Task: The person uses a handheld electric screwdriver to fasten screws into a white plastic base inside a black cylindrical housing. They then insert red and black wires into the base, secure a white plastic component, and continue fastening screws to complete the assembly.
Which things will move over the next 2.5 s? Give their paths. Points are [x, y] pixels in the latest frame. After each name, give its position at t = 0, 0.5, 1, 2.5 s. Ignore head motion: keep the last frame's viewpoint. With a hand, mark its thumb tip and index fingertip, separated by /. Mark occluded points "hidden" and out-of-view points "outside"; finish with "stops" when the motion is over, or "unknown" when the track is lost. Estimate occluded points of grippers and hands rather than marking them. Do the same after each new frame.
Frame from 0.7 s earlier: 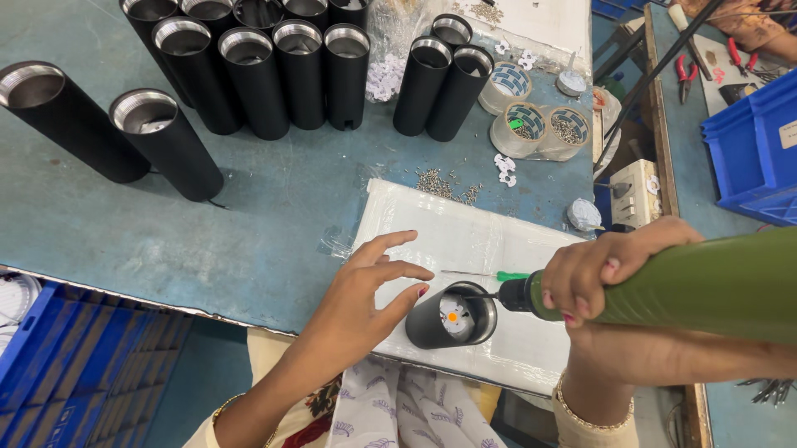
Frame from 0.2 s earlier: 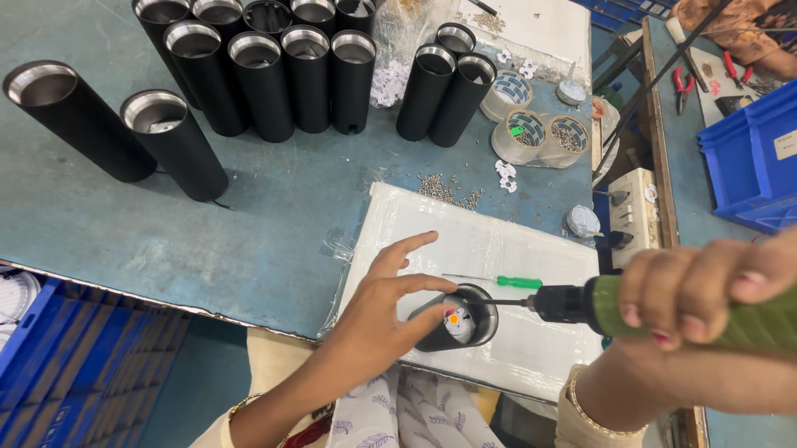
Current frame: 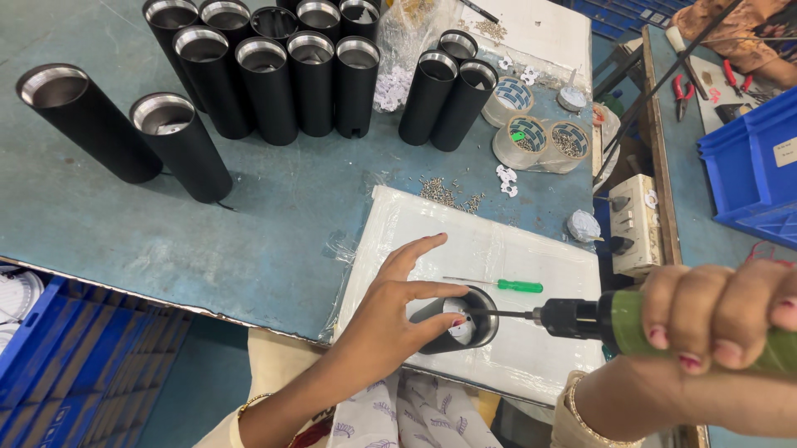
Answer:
green electric screwdriver: [666, 324] [669, 326] [665, 323] [654, 306]
left hand: [459, 326]/[467, 297] [459, 328]/[462, 320] [463, 333]/[466, 322] [450, 360]/[439, 338]
right hand: outside/[774, 327] outside/[774, 332] outside/[761, 324] outside/[712, 298]

